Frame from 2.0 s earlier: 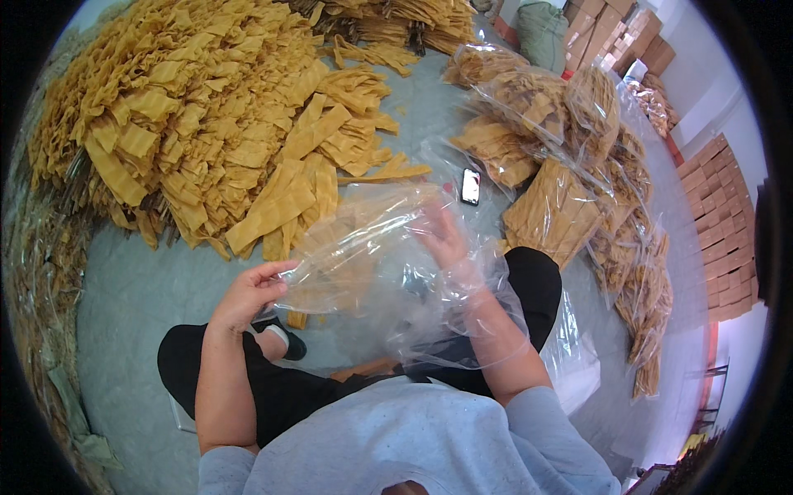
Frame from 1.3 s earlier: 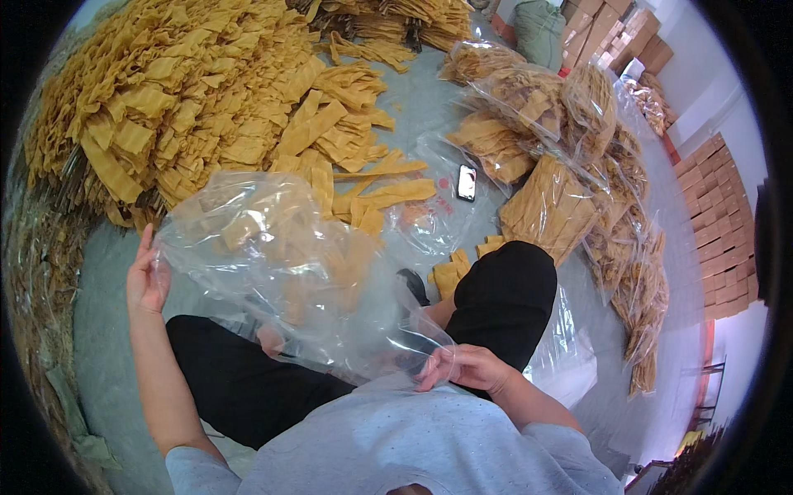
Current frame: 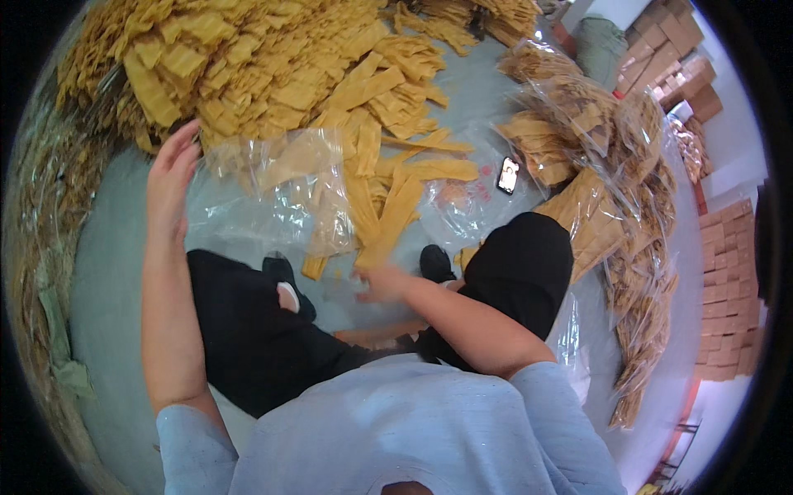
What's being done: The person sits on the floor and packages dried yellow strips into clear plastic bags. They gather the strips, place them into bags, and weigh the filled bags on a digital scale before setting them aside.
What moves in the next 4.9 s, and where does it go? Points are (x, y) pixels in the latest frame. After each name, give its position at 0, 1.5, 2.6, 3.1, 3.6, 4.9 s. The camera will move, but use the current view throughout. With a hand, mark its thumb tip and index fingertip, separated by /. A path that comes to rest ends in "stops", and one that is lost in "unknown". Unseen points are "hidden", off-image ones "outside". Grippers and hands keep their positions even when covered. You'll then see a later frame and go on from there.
clear plastic bag: (270, 196) (257, 196) (293, 211) (235, 240) (259, 164) (259, 164)
thick bundle of dried yellow strips: hidden hidden (345, 194) (352, 201) (321, 179) (305, 232)
left hand: (194, 150)/(198, 126) (288, 341)/(291, 340) (239, 234)/(242, 236) (175, 269)/(161, 266) (321, 215)/(324, 186) (295, 213)/(302, 212)
right hand: (361, 298)/(352, 276) (407, 312)/(403, 295) (322, 241)/(313, 219) (365, 227)/(373, 211) (331, 198)/(327, 203) (315, 229)/(311, 223)

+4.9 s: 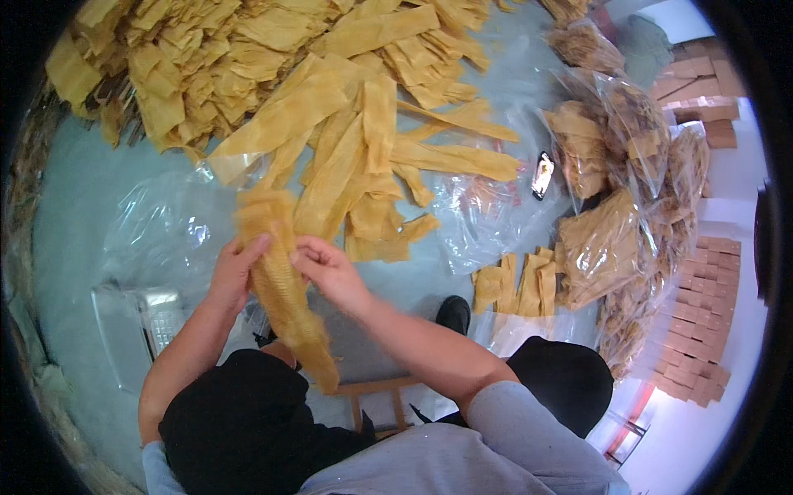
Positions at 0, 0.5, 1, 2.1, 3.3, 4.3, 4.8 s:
thick bundle of dried yellow strips: (279, 278) (271, 294) (268, 302) (260, 311) (250, 299) (254, 259) (267, 283)
left hand: (261, 237)/(272, 228) (236, 254)/(251, 239) (239, 261)/(255, 247) (216, 297)/(235, 269) (197, 254)/(220, 236) (227, 279)/(234, 232) (228, 263)/(249, 229)
right hand: (293, 259)/(286, 246) (315, 250)/(308, 240) (362, 332)/(356, 320) (304, 267)/(297, 246) (314, 246)/(298, 233) (287, 236)/(288, 212) (273, 261)/(265, 218)

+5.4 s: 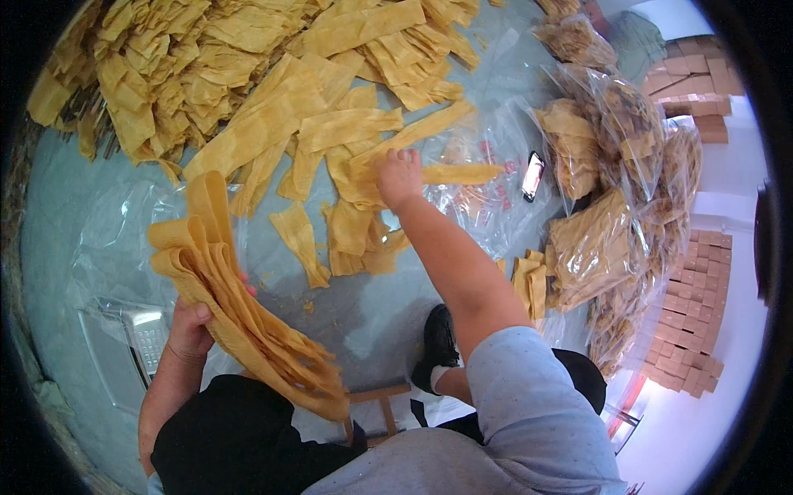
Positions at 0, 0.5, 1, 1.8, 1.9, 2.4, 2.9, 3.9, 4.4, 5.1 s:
clear plastic bag: (130, 235) (130, 235) (130, 235) (130, 235) (130, 235) (130, 235) (130, 235) (130, 235) (130, 235) (141, 271)
thick bundle of dried yellow strips: (242, 309) (234, 326) (254, 314) (242, 329) (245, 331) (245, 329) (246, 323) (259, 319) (284, 316) (329, 304)
left hand: (206, 308)/(225, 261) (206, 350)/(208, 241) (233, 330)/(244, 272) (197, 315)/(224, 263) (202, 315)/(227, 265) (204, 318)/(225, 267) (201, 310)/(231, 266) (221, 271)/(236, 255) (261, 279)/(262, 258) (226, 303)/(221, 284)
right hand: (386, 181)/(383, 168) (290, 304)/(285, 291) (245, 251)/(243, 237) (383, 284)/(387, 266) (385, 275)/(393, 253) (387, 244)/(398, 207) (388, 238)/(390, 210) (260, 342)/(259, 286) (281, 339)/(280, 291) (337, 323)/(332, 284)

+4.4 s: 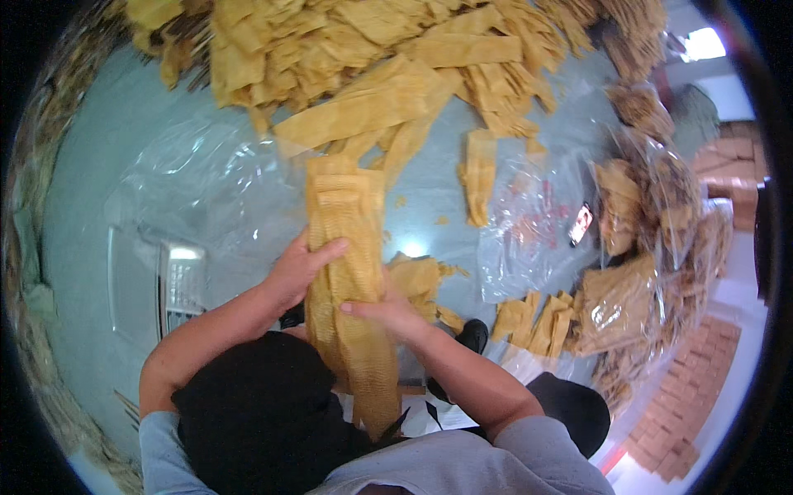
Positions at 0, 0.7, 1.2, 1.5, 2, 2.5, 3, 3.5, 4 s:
clear plastic bag: (211, 192) (218, 202) (240, 205) (257, 192) (260, 166) (274, 192) (266, 198) (259, 199) (272, 203)
thick bundle of dried yellow strips: (351, 285) (377, 290) (356, 267) (360, 303) (333, 214) (306, 256) (320, 276) stops
wide dried yellow strips: (357, 109) (357, 109) (357, 109) (357, 109) (357, 109) (357, 109) (355, 113) (397, 114) (390, 200)
left hand: (342, 244)/(344, 226) (278, 264)/(279, 244) (223, 217)/(222, 192) (224, 227)/(223, 219) (242, 261)/(239, 229) (292, 275)/(297, 239) (274, 281)/(283, 253) stops
right hand: (343, 305)/(349, 262) (384, 310)/(387, 273) (393, 312)/(379, 255) (393, 330)/(367, 286) (333, 226)/(331, 176) (304, 289)/(302, 257) (330, 129)/(324, 110) (412, 146)/(415, 141) (415, 184)/(409, 181)

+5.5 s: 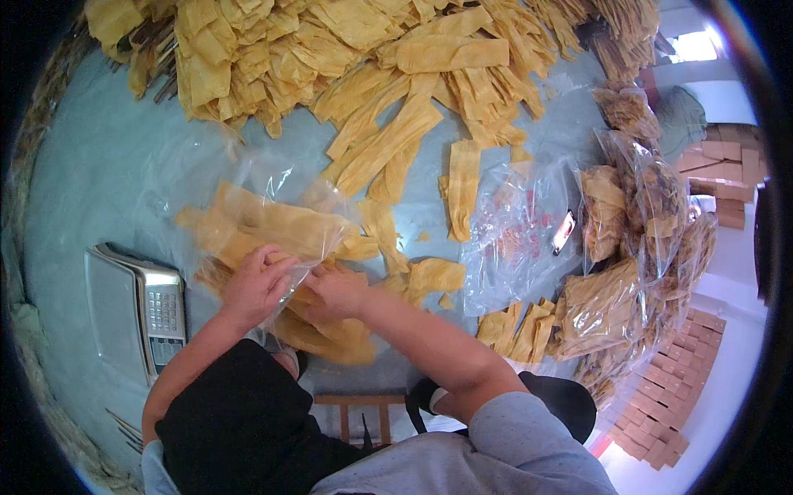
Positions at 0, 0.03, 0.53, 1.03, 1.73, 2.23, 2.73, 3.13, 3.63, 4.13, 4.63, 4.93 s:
clear plastic bag: (248, 223) (244, 222) (246, 229) (248, 228) (248, 241) (233, 231) (243, 228) stops
small bunch of dried yellow strips: (382, 148) (382, 148) (376, 141) (350, 299) (298, 319) (281, 296) stops
long dried yellow strips: (365, 111) (365, 111) (365, 111) (365, 111) (365, 111) (370, 103) (381, 105) (400, 229) (409, 256) (400, 246) (398, 243) (373, 248)
left hand: (276, 282)/(285, 260) (275, 284)/(283, 262) (271, 278)/(266, 268) (263, 254)/(268, 263) (274, 282)/(275, 275) (259, 288)/(258, 273) (264, 285)/(265, 271) (267, 286)/(266, 272) (270, 285)/(272, 273) stops
right hand: (309, 299)/(308, 273) (309, 300)/(310, 276) (371, 151)/(381, 147) (400, 303)/(381, 288) (356, 320)/(339, 330) (340, 166)/(349, 144) (367, 138)/(352, 116) (421, 293)/(399, 278) (423, 255)/(438, 225) (435, 239)/(445, 224) (405, 253)/(417, 233) (360, 265)/(394, 241)

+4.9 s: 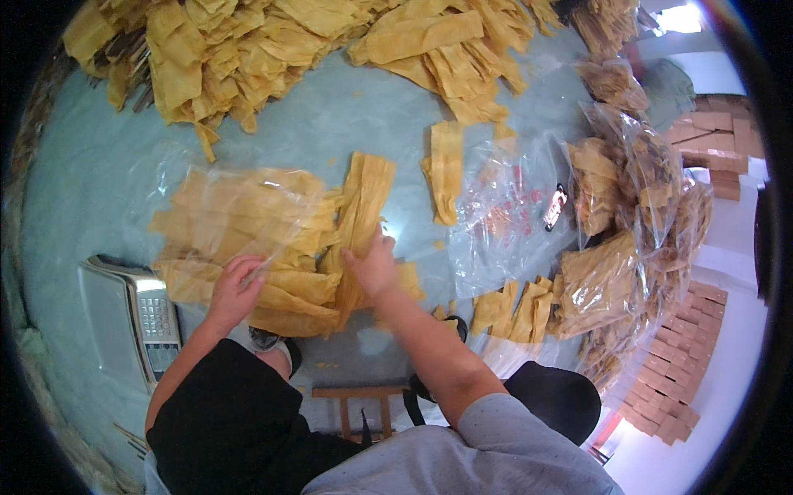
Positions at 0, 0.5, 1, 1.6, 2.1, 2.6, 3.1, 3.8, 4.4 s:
long dried yellow strips: (359, 235) (379, 227) (279, 255) (274, 248) (274, 248) (274, 248) hidden hidden hidden
loose bunch of dried yellow strips: (463, 80) (463, 80) (463, 80) (463, 80) (455, 71) (413, 104) (398, 248) (394, 219) (394, 219)
broad folded dried yellow strips: (424, 35) (424, 35) (424, 35) (424, 35) (424, 35) (380, 74) (373, 204) (335, 302) (204, 249)
left hand: (259, 282)/(259, 270) (253, 269)/(253, 267) (261, 272)/(264, 263) (263, 285)/(263, 258) (224, 291)/(230, 277) (244, 273)/(251, 262) (275, 268)/(281, 260) (306, 286)/(332, 261) (186, 234)/(218, 223)
right hand: (347, 253)/(380, 226) (373, 251)/(378, 232) (300, 289)/(284, 264) (387, 171)/(405, 135) (458, 102)/(463, 70) (420, 164)/(417, 124) (396, 275)/(399, 237) (346, 296)/(332, 289) (378, 120)/(387, 116)

